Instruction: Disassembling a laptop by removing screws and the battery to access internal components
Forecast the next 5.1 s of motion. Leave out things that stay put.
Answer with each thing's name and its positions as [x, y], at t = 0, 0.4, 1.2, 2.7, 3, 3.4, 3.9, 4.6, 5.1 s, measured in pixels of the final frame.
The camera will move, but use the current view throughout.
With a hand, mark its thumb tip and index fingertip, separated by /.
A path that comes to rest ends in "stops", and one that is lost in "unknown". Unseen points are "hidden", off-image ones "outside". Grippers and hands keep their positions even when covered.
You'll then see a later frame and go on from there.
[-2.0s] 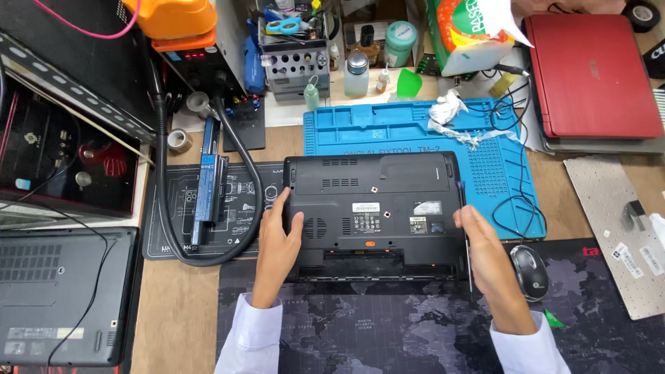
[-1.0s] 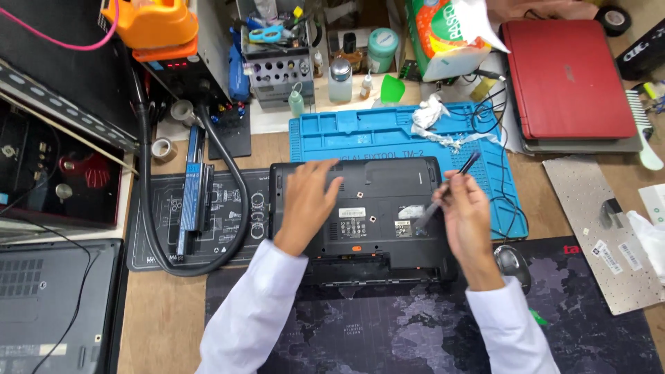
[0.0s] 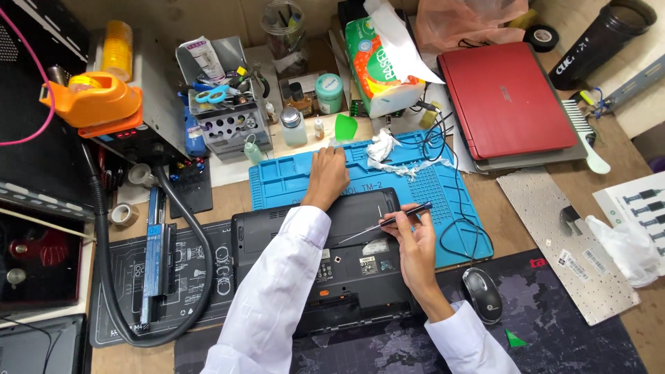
dark-handled precision screwdriver: [388, 221] [388, 222] [388, 223] [367, 238] [369, 235] [370, 235] [367, 237] [239, 239] [209, 240]
left hand: [341, 168]/[341, 161] [347, 166]/[346, 163] [316, 208]/[311, 210] [302, 269]/[315, 261] [303, 273]/[318, 261] [285, 263]/[272, 239] [225, 255]/[226, 232] stops
right hand: [402, 214]/[404, 207] [402, 214]/[404, 207] [404, 216]/[408, 209] [382, 233]/[389, 222] [380, 233]/[388, 220] [382, 232]/[394, 218] [380, 229]/[410, 210] [250, 236]/[261, 216] [219, 237]/[210, 218]

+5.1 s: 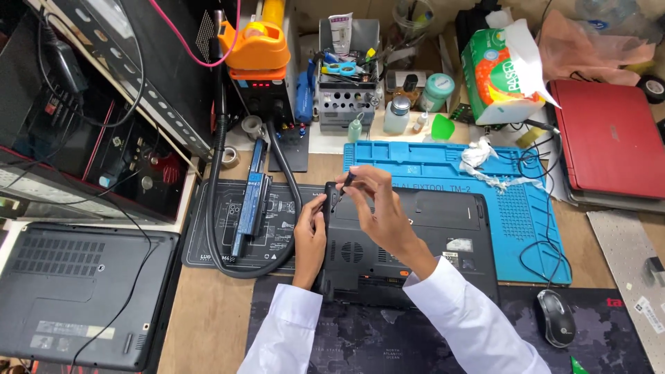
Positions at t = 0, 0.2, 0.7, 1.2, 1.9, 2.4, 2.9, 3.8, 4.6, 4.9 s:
dark-handled precision screwdriver: [343, 189] [339, 189] [335, 192] [336, 190] [334, 191] [333, 186] [335, 192] [339, 191] [460, 223] [464, 222]
left hand: [319, 215]/[326, 197] [319, 214]/[327, 196] [319, 215]/[327, 197] [319, 214]/[328, 198] [320, 214]/[329, 199] [320, 213]/[329, 199] [321, 215]/[329, 201] [321, 214]/[330, 201] [380, 185]/[384, 180] [405, 160]/[409, 154]
right hand: [348, 189]/[353, 169] [344, 189]/[347, 170] [335, 185]/[336, 170] [332, 185]/[337, 172] [330, 189]/[333, 184] [328, 187]/[331, 181] [325, 191]/[335, 183] [339, 195]/[338, 168] [479, 219]/[485, 206] [480, 219]/[485, 206]

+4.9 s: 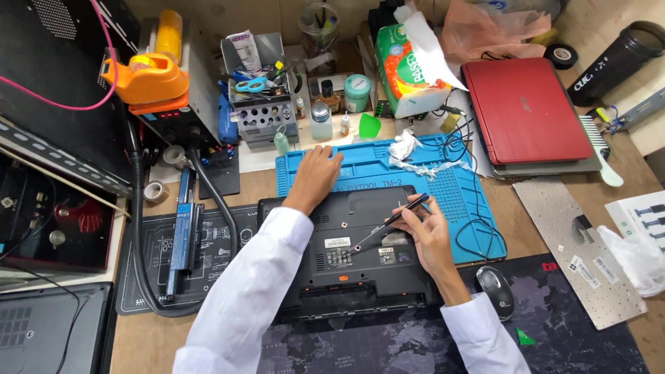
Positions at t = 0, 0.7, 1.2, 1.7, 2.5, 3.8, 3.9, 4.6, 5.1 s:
dark-handled precision screwdriver: [394, 218] [395, 216] [394, 218] [397, 211] [394, 216] [468, 197] [457, 198] [447, 196] [442, 196]
left hand: [337, 165]/[339, 159] [348, 149]/[349, 150] [342, 167]/[349, 158] [331, 242]/[332, 239] [334, 242]/[341, 241] [408, 255]/[406, 230] [412, 253]/[411, 227] stops
right hand: [407, 212]/[411, 199] [405, 212]/[410, 197] [408, 210]/[412, 198] [417, 205]/[423, 197] [411, 208]/[419, 203] [479, 194]/[508, 177] [466, 194]/[487, 177] [448, 188]/[469, 179] [449, 185]/[464, 178]

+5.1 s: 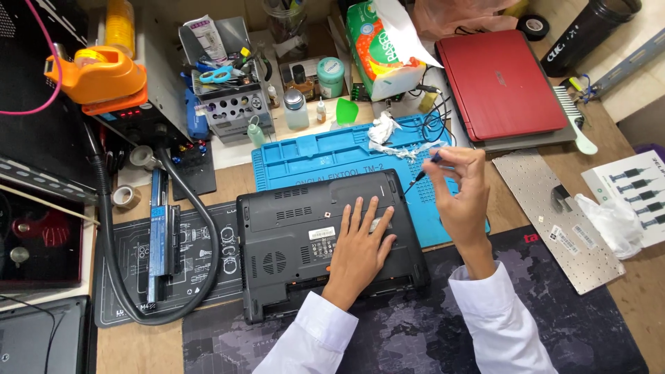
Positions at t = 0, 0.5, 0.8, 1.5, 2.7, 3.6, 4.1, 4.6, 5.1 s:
dark-handled precision screwdriver: [421, 175] [420, 174] [420, 173] [421, 177] [419, 172] [413, 170] [420, 187] [378, 198] [375, 198]
left hand: [396, 235]/[394, 208] [396, 235]/[393, 209] [396, 235]/[393, 209] [395, 236]/[392, 210] [395, 236]/[392, 209] [395, 237]/[392, 211] [363, 279]/[368, 253] [302, 225]/[311, 215] [320, 147]/[322, 140]
right hand: [427, 163]/[441, 154] [426, 161]/[437, 154] [427, 160]/[436, 155] [425, 164]/[445, 157] [424, 159]/[433, 156] [411, 167]/[424, 152] [433, 171]/[465, 149] [382, 184]/[394, 160] [379, 184]/[390, 160]

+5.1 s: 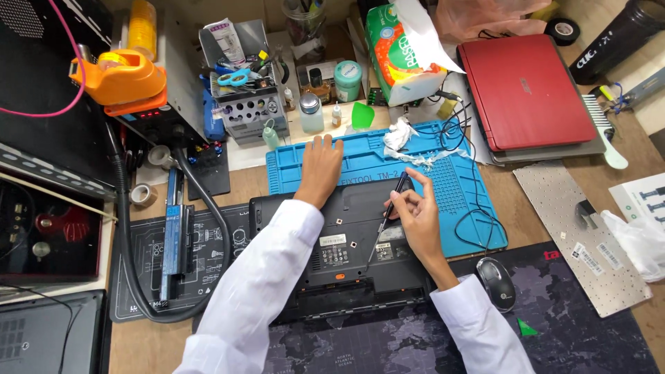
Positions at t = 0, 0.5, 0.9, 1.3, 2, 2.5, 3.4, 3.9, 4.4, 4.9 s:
dark-handled precision screwdriver: [390, 208] [389, 209] [390, 208] [390, 208] [397, 207] [387, 215] [386, 216] [387, 217] [388, 217] [370, 204]
left hand: [335, 153]/[337, 146] [336, 140]/[336, 142] [334, 141]/[335, 142] [332, 142]/[336, 139] [322, 234]/[320, 234] [321, 239]/[323, 239] [319, 238]/[324, 236] [319, 240]/[325, 239] [322, 240]/[330, 234] [256, 215]/[240, 197]
right hand: [394, 194]/[407, 169] [395, 193]/[407, 169] [395, 193]/[408, 168] [396, 193]/[409, 168] [412, 199]/[433, 184] [405, 210]/[430, 197] [407, 210]/[432, 199] [407, 210]/[434, 202] [407, 208]/[435, 201] [388, 191]/[416, 181]

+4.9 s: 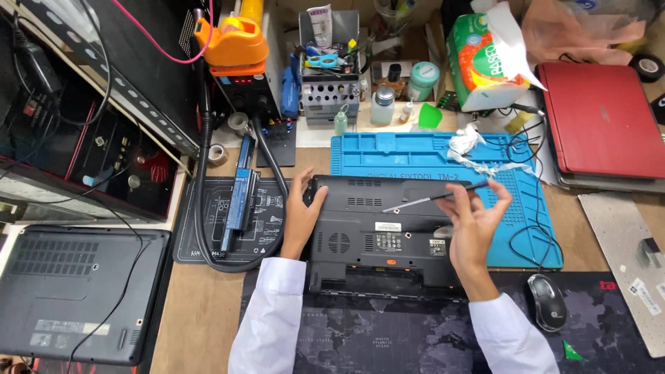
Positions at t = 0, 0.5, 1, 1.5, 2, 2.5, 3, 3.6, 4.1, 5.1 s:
dark-handled precision screwdriver: [437, 196] [328, 146] [311, 146] [305, 147] [304, 148] [305, 152] [302, 153] [303, 154] [304, 155] [310, 156]
right hand: [460, 187]/[489, 182] [333, 143]/[340, 119] [314, 144]/[314, 122] [303, 135]/[304, 124] [299, 136]/[302, 124] [295, 146]/[307, 136] [291, 143]/[297, 134] [289, 144]/[303, 133] [294, 145]/[298, 138] [319, 144]/[316, 136]

